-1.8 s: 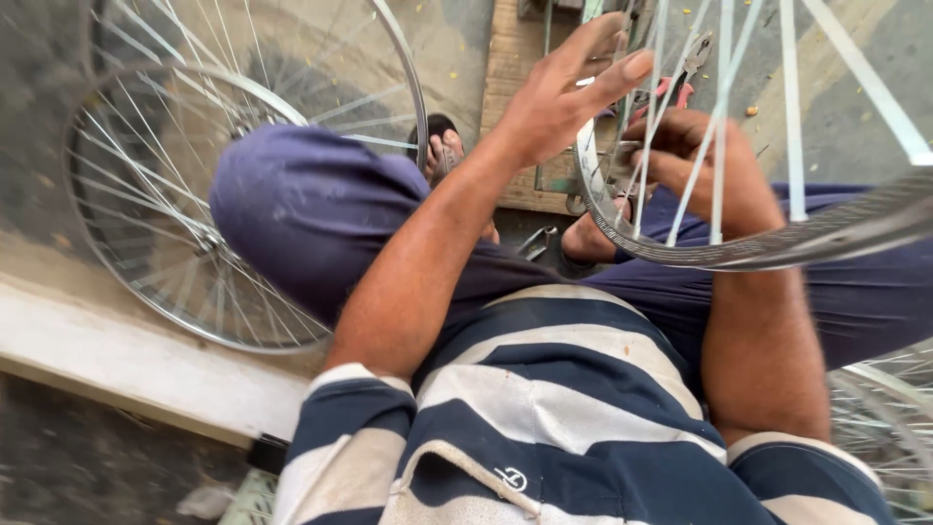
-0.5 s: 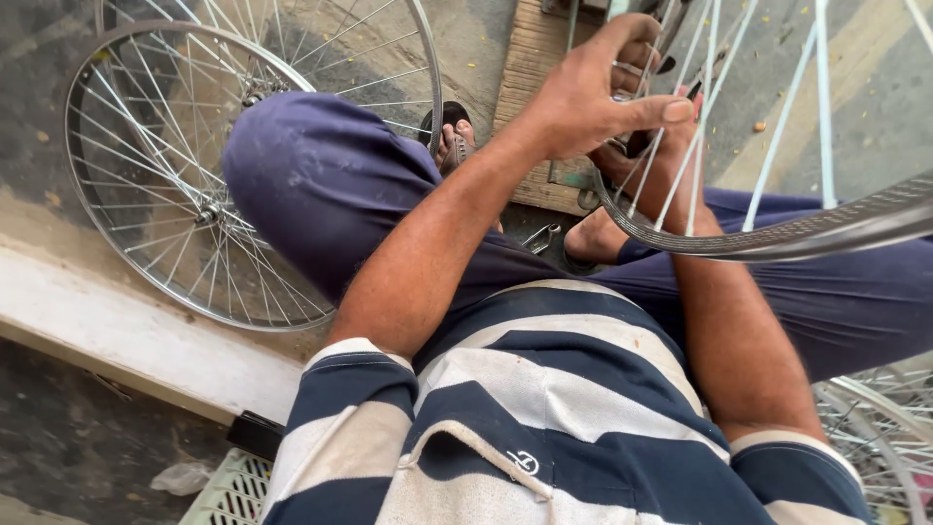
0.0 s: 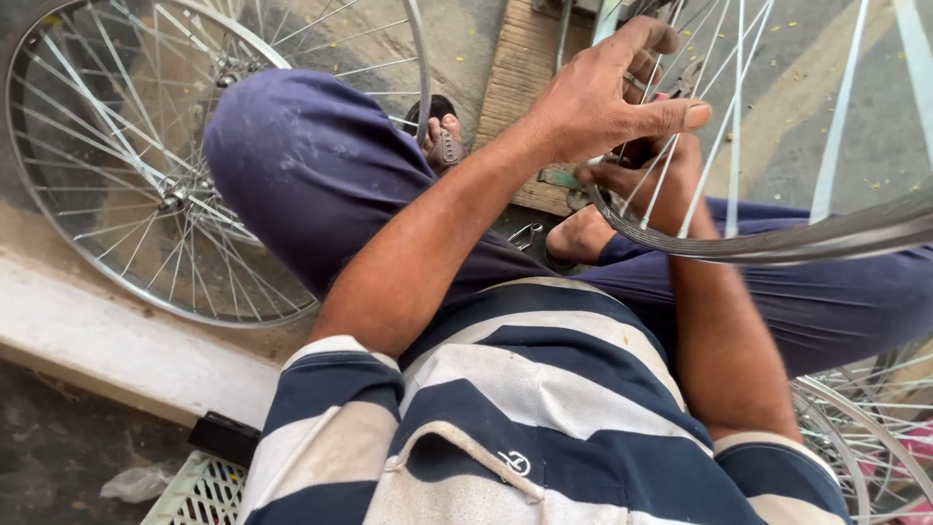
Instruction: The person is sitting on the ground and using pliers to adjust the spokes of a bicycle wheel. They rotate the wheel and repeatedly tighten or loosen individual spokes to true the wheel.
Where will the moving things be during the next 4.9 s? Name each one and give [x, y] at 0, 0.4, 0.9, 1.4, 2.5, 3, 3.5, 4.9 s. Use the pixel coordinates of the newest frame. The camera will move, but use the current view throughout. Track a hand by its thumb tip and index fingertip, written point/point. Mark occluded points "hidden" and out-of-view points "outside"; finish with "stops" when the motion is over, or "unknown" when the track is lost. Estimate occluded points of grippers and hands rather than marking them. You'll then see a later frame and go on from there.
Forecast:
silver spoked bicycle wheel: [773, 102] [757, 112] [749, 153] [741, 166] [725, 169] [754, 163] [766, 162] [710, 163]
left hand: [694, 123]/[672, 42] [689, 131]/[665, 33] [666, 142]/[637, 60] [653, 145]/[631, 66] [580, 254]/[587, 218] [620, 303]/[604, 221] [703, 126]/[715, 88] [554, 237]/[562, 203]
right hand: [590, 174]/[606, 135] [631, 144]/[632, 139] [592, 159]/[605, 132] [581, 159]/[597, 133] [633, 124]/[650, 118] [638, 124]/[656, 115] [652, 116]/[666, 110] [593, 187]/[586, 190]

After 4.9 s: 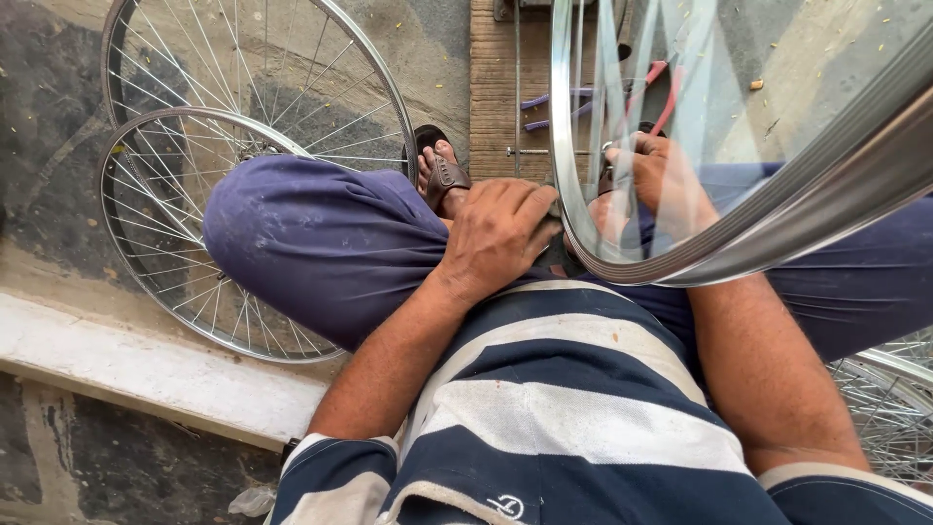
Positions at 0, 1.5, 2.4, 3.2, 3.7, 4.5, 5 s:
silver spoked bicycle wheel: [722, 109] [711, 109] [723, 95] outside outside outside outside
small round metal spoke wrench: [609, 152] [622, 140] [641, 113] [615, 106] [608, 107] hidden hidden
left hand: [553, 227]/[551, 192] [566, 237]/[563, 197] [556, 222]/[558, 207] [639, 57]/outside [641, 61]/outside [638, 67]/outside [643, 91]/[615, 8]
right hand: [614, 153]/[609, 157] [621, 112]/[615, 130] [643, 117]/[637, 110] [620, 110]/[621, 81] [600, 118]/[617, 93] [586, 141]/[606, 84] [609, 160]/[624, 122]

